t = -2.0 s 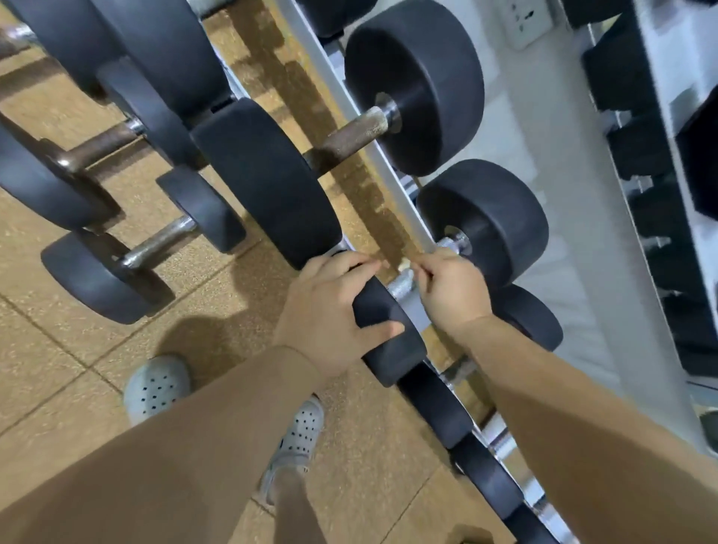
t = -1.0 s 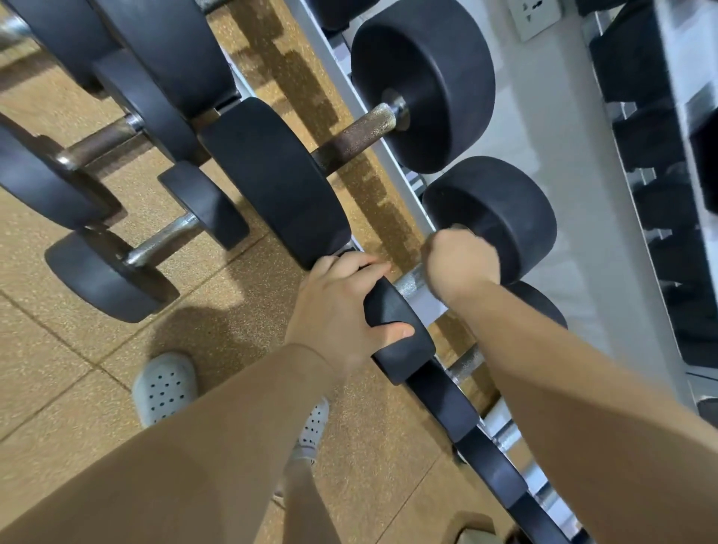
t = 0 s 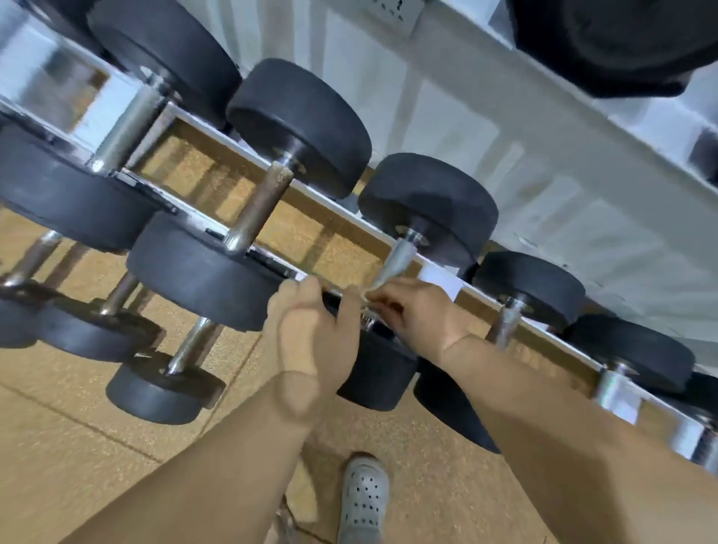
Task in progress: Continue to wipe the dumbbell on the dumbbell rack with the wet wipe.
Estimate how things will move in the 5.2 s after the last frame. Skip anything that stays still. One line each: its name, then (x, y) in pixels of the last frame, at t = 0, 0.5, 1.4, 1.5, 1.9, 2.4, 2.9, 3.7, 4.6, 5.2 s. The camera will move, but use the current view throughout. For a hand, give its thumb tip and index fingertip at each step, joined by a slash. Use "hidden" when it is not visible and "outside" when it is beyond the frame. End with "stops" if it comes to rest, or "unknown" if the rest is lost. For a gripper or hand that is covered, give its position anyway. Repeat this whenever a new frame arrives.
small crumpled white wet wipe: (365, 301) (383, 282) (396, 270) (413, 250) (411, 250) (409, 251) (406, 251) (399, 278) (398, 280) (403, 266)
left hand: (349, 284)/(332, 304) (356, 281)/(332, 292) (362, 280)/(340, 292) (360, 281)/(342, 294) (359, 282)/(349, 302) (357, 286)/(348, 305) stops
right hand: (373, 304)/(372, 298) (395, 285)/(393, 292) (399, 271)/(403, 279) (414, 252)/(413, 259) (418, 263)/(421, 261) (406, 272)/(402, 263) (407, 247)/(411, 251) (400, 275)/(400, 283) (405, 277)/(400, 275) (404, 265)/(406, 267)

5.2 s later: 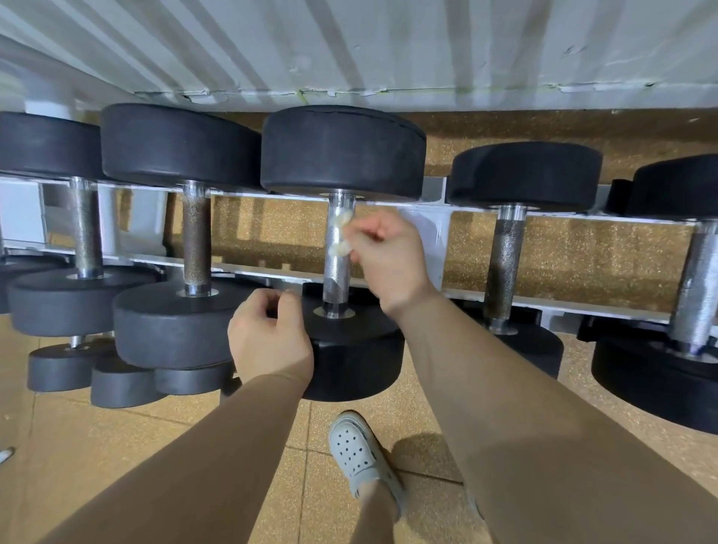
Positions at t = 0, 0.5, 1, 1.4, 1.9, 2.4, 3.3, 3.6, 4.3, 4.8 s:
small crumpled white wet wipe: (343, 234) (319, 271) (318, 274) (320, 270) (324, 274) (325, 292) (218, 250) (183, 236) (174, 228) (181, 269)
left hand: (284, 294)/(296, 310) (274, 294)/(290, 314) (260, 298)/(290, 311) (265, 296)/(292, 312) (269, 300)/(294, 302) (265, 299)/(291, 302) (117, 276)/(121, 279) (142, 277)/(140, 289) (138, 275)/(144, 285) (135, 283)/(148, 287)
right hand: (345, 232)/(346, 235) (331, 268)/(326, 268) (329, 269)/(319, 264) (334, 267)/(322, 260) (332, 290)/(315, 266) (336, 297)/(325, 292) (184, 271)/(177, 267) (174, 227)/(177, 220) (183, 238)/(191, 240) (190, 272)/(195, 272)

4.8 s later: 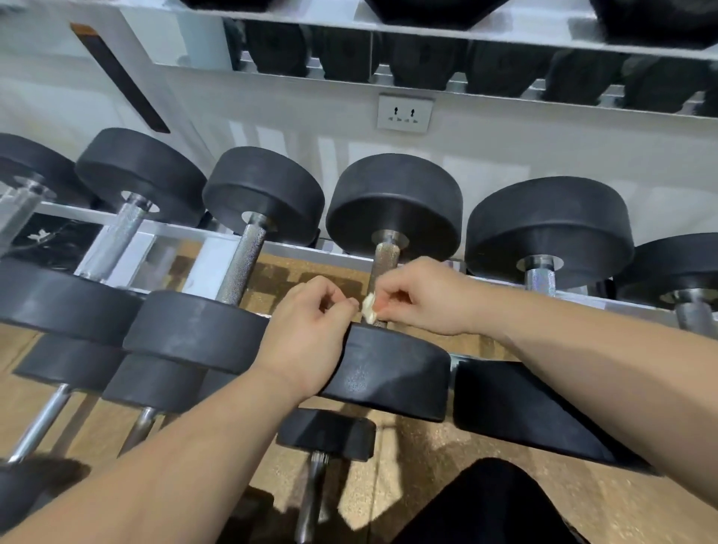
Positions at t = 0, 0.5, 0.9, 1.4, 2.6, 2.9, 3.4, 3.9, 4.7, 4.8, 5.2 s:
small crumpled white wet wipe: (369, 307) (376, 254) (378, 249) (371, 266) (371, 259) (369, 256) (360, 256) (352, 305) (363, 294) (367, 300) (376, 310)
left hand: (350, 300)/(347, 313) (351, 300)/(345, 310) (349, 295)/(338, 311) (351, 295)/(338, 310) (300, 292)/(311, 300) (327, 321)/(335, 306) (320, 322)/(330, 294) (318, 322)/(331, 298) (324, 324)/(337, 298) (326, 323)/(338, 301) (325, 316)/(333, 297)
right hand: (377, 312)/(385, 312) (377, 259)/(387, 264) (376, 259)/(390, 263) (376, 274)/(381, 279) (378, 269)/(370, 263) (381, 264)/(370, 262) (367, 270)/(367, 270) (357, 313)/(361, 312) (370, 298)/(369, 299) (370, 303)/(370, 305) (386, 317)/(381, 320)

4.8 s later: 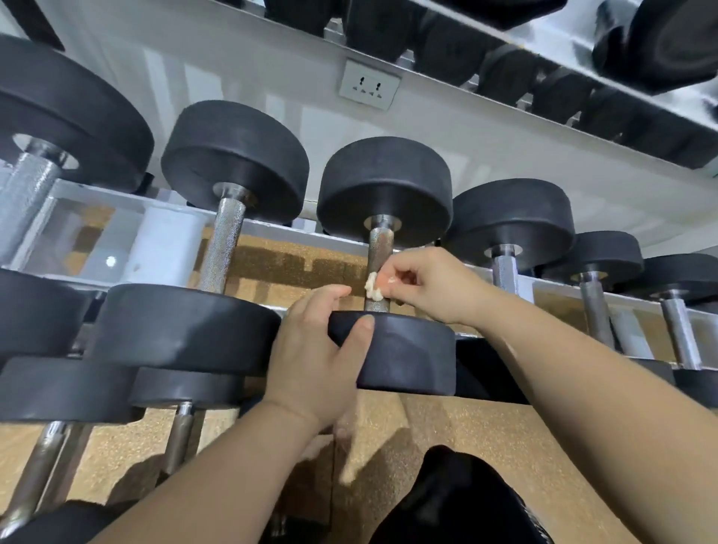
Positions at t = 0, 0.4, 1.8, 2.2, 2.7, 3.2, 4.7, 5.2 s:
small crumpled white wet wipe: (374, 287) (385, 297) (410, 273) (396, 262) (394, 256) (399, 249) (396, 252) (399, 269)
left hand: (364, 316)/(353, 290) (358, 309)/(348, 286) (416, 293)/(402, 253) (394, 263)/(395, 254) (389, 257)/(392, 247) (398, 244)/(399, 243) (386, 254)/(394, 253) (390, 262)/(395, 263)
right hand: (377, 289)/(377, 292) (392, 303)/(391, 306) (417, 274)/(415, 278) (439, 298)/(413, 320) (440, 310)/(416, 328) (443, 311)/(422, 328) (437, 314)/(430, 340) (439, 316)/(419, 336)

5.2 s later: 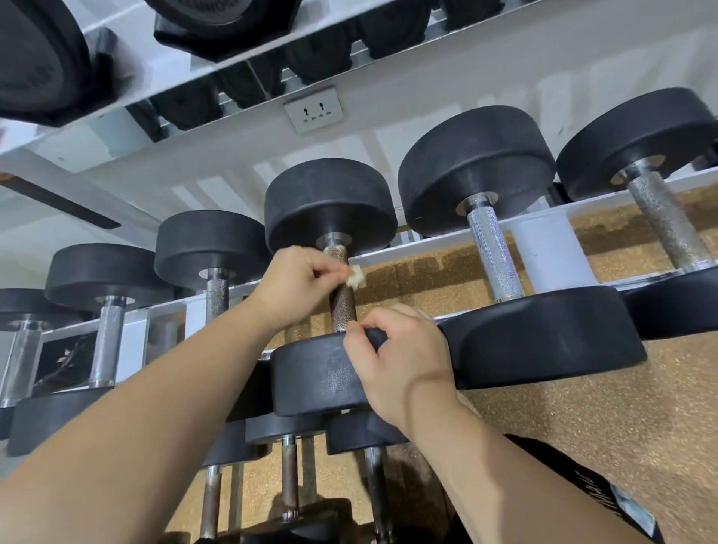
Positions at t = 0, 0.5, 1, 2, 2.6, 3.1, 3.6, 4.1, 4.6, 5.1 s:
small crumpled white wet wipe: (355, 277) (352, 272) (250, 316) (193, 287) (208, 308) (203, 324) (204, 339) (205, 296) (199, 311) (194, 343)
left hand: (341, 275)/(348, 274) (342, 273)/(349, 271) (239, 323)/(246, 313) (129, 341)/(137, 337) (168, 359)/(170, 356) (166, 358)/(172, 358) (167, 361)/(171, 357) (157, 359)/(168, 360) (156, 360)/(165, 361) (159, 360)/(174, 368)
right hand: (356, 322)/(362, 344) (356, 322)/(358, 345) (267, 326)/(271, 298) (192, 291)/(196, 300) (200, 319)/(217, 304) (202, 325)/(205, 323) (214, 339)/(213, 337) (221, 299)/(203, 294) (193, 305)/(190, 300) (194, 341)/(202, 346)

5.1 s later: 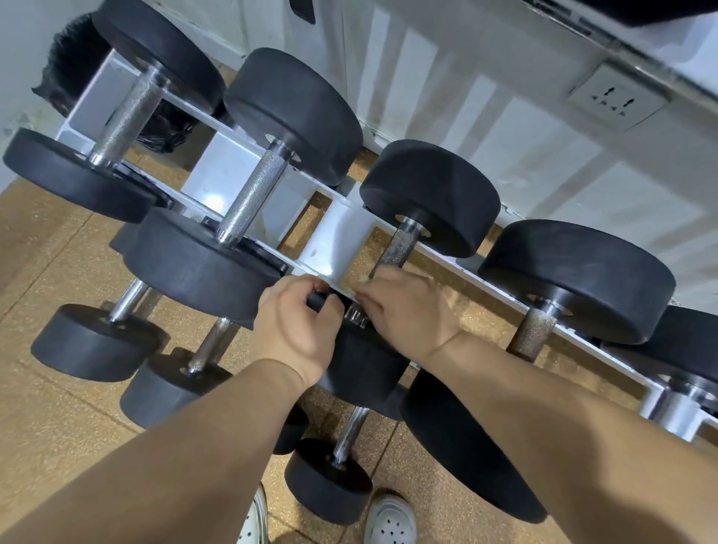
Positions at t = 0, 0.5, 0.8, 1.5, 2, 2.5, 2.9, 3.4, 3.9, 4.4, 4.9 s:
small crumpled white wet wipe: (359, 292) (380, 259) (360, 292) (367, 277) (362, 293) (385, 244) (384, 240) (353, 304) (385, 282) (388, 269) (386, 275)
left hand: (329, 295)/(328, 302) (328, 295)/(331, 293) (327, 294)/(332, 293) (329, 290)/(320, 292) (316, 293)/(313, 302) (320, 295)/(315, 295) (315, 297)/(316, 291) (314, 295)/(312, 283) (327, 285)/(325, 281) (336, 282)/(334, 297) (336, 289)/(338, 307)
right hand: (362, 291)/(363, 300) (389, 263)/(382, 265) (370, 300)/(356, 295) (376, 277)/(366, 266) (371, 281)/(358, 277) (391, 240)/(389, 233) (384, 249)/(380, 242) (370, 305)/(352, 295) (393, 288)/(392, 290) (387, 270)/(387, 275) (390, 271)/(386, 283)

